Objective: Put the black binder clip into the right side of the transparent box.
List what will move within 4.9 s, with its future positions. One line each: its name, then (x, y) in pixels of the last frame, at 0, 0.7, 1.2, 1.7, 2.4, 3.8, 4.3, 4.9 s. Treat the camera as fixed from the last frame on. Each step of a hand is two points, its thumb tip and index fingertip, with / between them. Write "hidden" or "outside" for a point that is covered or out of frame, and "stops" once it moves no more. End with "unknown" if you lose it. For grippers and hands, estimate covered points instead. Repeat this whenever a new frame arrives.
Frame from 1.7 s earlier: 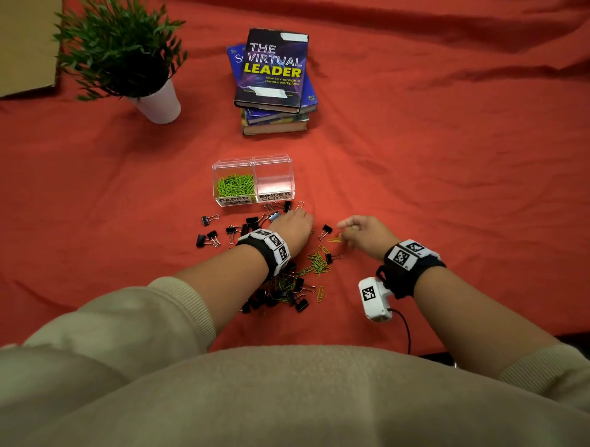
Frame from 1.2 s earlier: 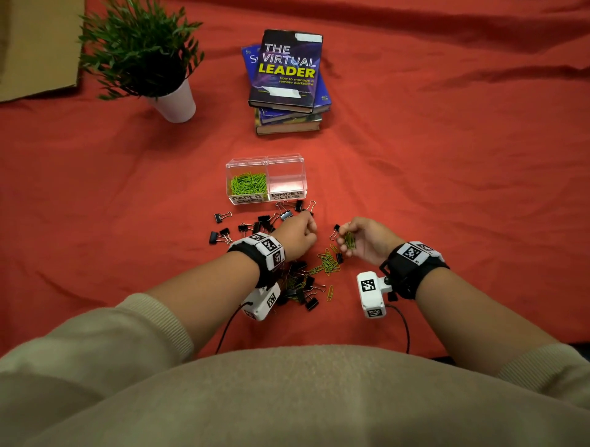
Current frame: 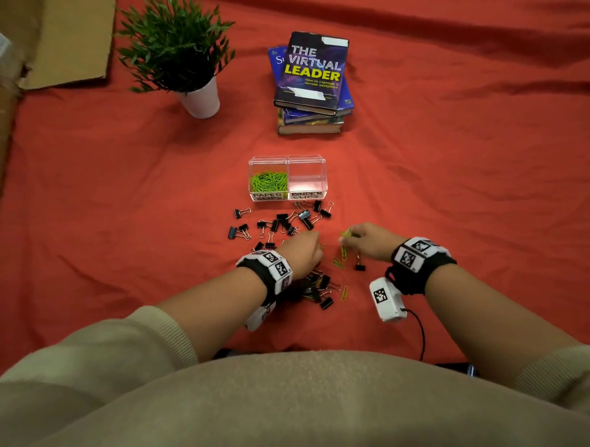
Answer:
bunch of green paper clips: (346, 239) (262, 175) hidden hidden hidden hidden hidden hidden
left hand: (320, 247)/(317, 248) (247, 199)/(247, 208) (274, 175)/(279, 174) (305, 265)/(317, 254) (298, 272)/(303, 261) (288, 251)/(293, 251) (304, 276)/(298, 267) (304, 282)/(303, 269)
right hand: (338, 239)/(346, 249) (271, 179)/(262, 175) (341, 245)/(335, 244) (338, 267)/(337, 268) (345, 242)/(335, 250) (320, 272)/(316, 264) (330, 254)/(332, 257) (328, 278)/(331, 279)

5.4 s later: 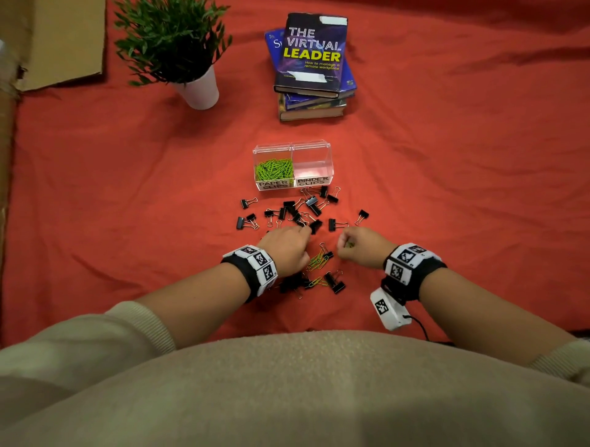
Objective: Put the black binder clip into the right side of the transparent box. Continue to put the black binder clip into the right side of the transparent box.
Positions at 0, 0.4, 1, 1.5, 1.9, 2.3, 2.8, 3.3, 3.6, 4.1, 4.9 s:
bunch of green paper clips: (349, 243) (337, 245) (321, 247) (343, 235) (337, 237) (332, 239) (332, 225) (333, 210) hidden hidden hidden
left hand: (308, 251)/(305, 239) (317, 259)/(312, 246) (307, 246)/(305, 243) (295, 235)/(305, 243) (320, 277)/(312, 262) (311, 260)/(308, 262) (285, 189)/(285, 194) (267, 157)/(279, 158) (266, 175)/(273, 170) (276, 251)/(276, 226) (274, 245)/(276, 232)
right hand: (339, 252)/(340, 252) (330, 252)/(326, 248) (325, 248)/(328, 240) (335, 228)/(328, 227) (324, 249)/(321, 247) (326, 246)/(321, 245) (326, 278)/(327, 272) (319, 221)/(322, 222) (291, 162)/(294, 169) (281, 176)/(269, 170) (306, 237)/(301, 232)

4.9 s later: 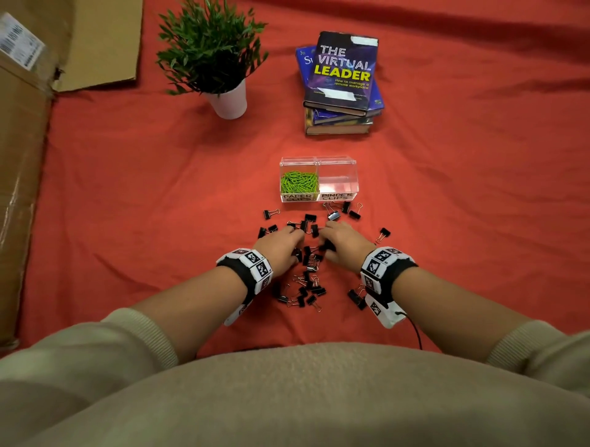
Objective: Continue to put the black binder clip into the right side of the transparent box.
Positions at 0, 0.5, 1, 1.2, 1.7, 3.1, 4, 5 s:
black binder clip: (328, 244) (332, 169) (331, 187) hidden hidden hidden hidden hidden
black binder clip: hidden hidden (309, 216) (331, 173) (349, 178) hidden hidden hidden
black binder clip: hidden hidden (356, 213) (355, 214) (381, 230) (346, 168) hidden hidden
black binder clip: hidden hidden hidden hidden hidden (327, 241) (341, 176) hidden
black binder clip: hidden hidden hidden hidden hidden (348, 206) (352, 220) (355, 263)
left hand: (295, 257)/(298, 244) (295, 253)/(299, 248) (313, 222)/(315, 219) (333, 179)/(335, 177) (344, 216)/(350, 208) (319, 243)/(326, 239) (338, 180)/(343, 173) (315, 253)/(314, 242)
right hand: (328, 252)/(322, 246) (334, 176)/(331, 172) (366, 177)/(363, 182) (357, 223)/(353, 210) (379, 235)/(380, 227) (345, 174)/(347, 170) (357, 226)/(356, 222) (348, 273)/(355, 257)

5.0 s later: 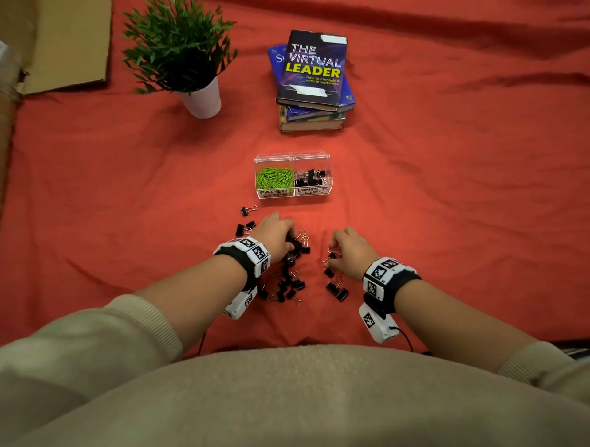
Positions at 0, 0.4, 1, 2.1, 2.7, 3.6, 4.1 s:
black binder clip: (333, 254) (332, 256) (323, 256) (323, 175) hidden hidden hidden
black binder clip: (294, 242) (292, 240) (295, 240) (300, 176) hidden hidden hidden
black binder clip: (333, 288) (333, 288) (333, 288) (333, 288) (331, 289) (338, 252) (310, 170)
left hand: (293, 247)/(292, 237) (287, 244)/(288, 236) (297, 245)/(291, 228) (302, 182)/(302, 178) (321, 206)/(320, 192) (298, 246)/(302, 241) (297, 246)/(292, 244)
right hand: (327, 266)/(333, 250) (330, 263)/(330, 249) (331, 261)/(315, 249) (332, 182)/(329, 179) (333, 301)/(325, 273) (332, 261)/(329, 258) (308, 177)/(304, 175)

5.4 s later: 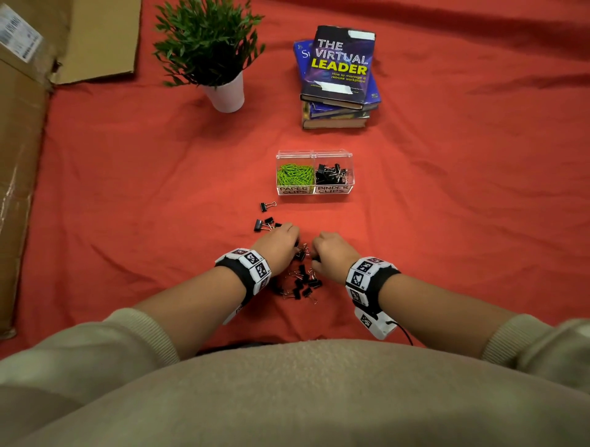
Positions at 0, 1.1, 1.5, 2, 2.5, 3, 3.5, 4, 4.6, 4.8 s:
black binder clip: (266, 206) hidden hidden hidden (265, 206) (266, 226) (261, 229) (265, 231) (263, 237) (264, 238)
black binder clip: (300, 253) (279, 196) (319, 169) hidden hidden hidden hidden hidden hidden hidden
black binder clip: hidden (296, 252) (314, 246) (340, 167) hidden hidden hidden hidden hidden hidden
black binder clip: hidden hidden hidden hidden (279, 240) (289, 240) (316, 201) hidden hidden hidden
black binder clip: hidden hidden hidden hidden hidden hidden (272, 228) (272, 228) (288, 233) (289, 237)
left hand: (297, 247)/(294, 239) (285, 201)/(285, 194) (320, 175)/(324, 169) (326, 172)/(329, 167) (257, 232)/(268, 209) (260, 235)/(262, 226) (262, 235)/(257, 225) (263, 239)/(271, 216) (258, 240)/(259, 234) (260, 240)/(261, 235)
right hand: (315, 261)/(317, 252) (298, 259)/(296, 245) (315, 251)/(313, 247) (344, 173)/(346, 167) (282, 243)/(273, 224) (290, 248)/(286, 239) (307, 209)/(305, 210) (288, 215)/(281, 207) (295, 240)/(284, 233) (297, 244)/(295, 239)

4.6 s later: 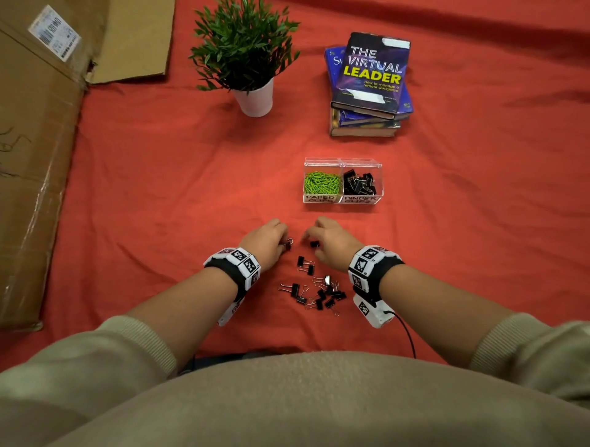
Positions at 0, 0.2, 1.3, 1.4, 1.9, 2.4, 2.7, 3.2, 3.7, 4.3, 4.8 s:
black binder clip: (287, 244) (287, 246) (307, 208) (320, 197) hidden hidden hidden hidden hidden hidden hidden
black binder clip: (314, 243) (315, 247) (320, 266) (338, 249) (388, 169) hidden hidden hidden hidden hidden hidden
black binder clip: hidden hidden hidden hidden hidden hidden hidden (340, 273) (365, 181) hidden hidden
black binder clip: hidden hidden hidden hidden hidden hidden hidden (322, 276) (322, 276) (315, 269) (312, 267)
left hand: (281, 247)/(283, 241) (284, 248)/(284, 242) (308, 213)/(304, 213) (320, 199)/(318, 200) (354, 181)/(353, 176) (332, 223)/(335, 217) (303, 299)/(302, 275) (300, 288)/(304, 275) (303, 299)/(308, 299) (307, 276)/(308, 268) (305, 266)/(308, 258)
right hand: (320, 250)/(308, 241) (321, 253)/(319, 249) (317, 274)/(314, 267) (330, 257)/(328, 251) (378, 176)/(378, 171) (353, 210)/(347, 205) (334, 305)/(313, 280) (337, 281)/(335, 273) (361, 191)/(359, 191) (335, 273)/(319, 259) (338, 273)/(336, 267)

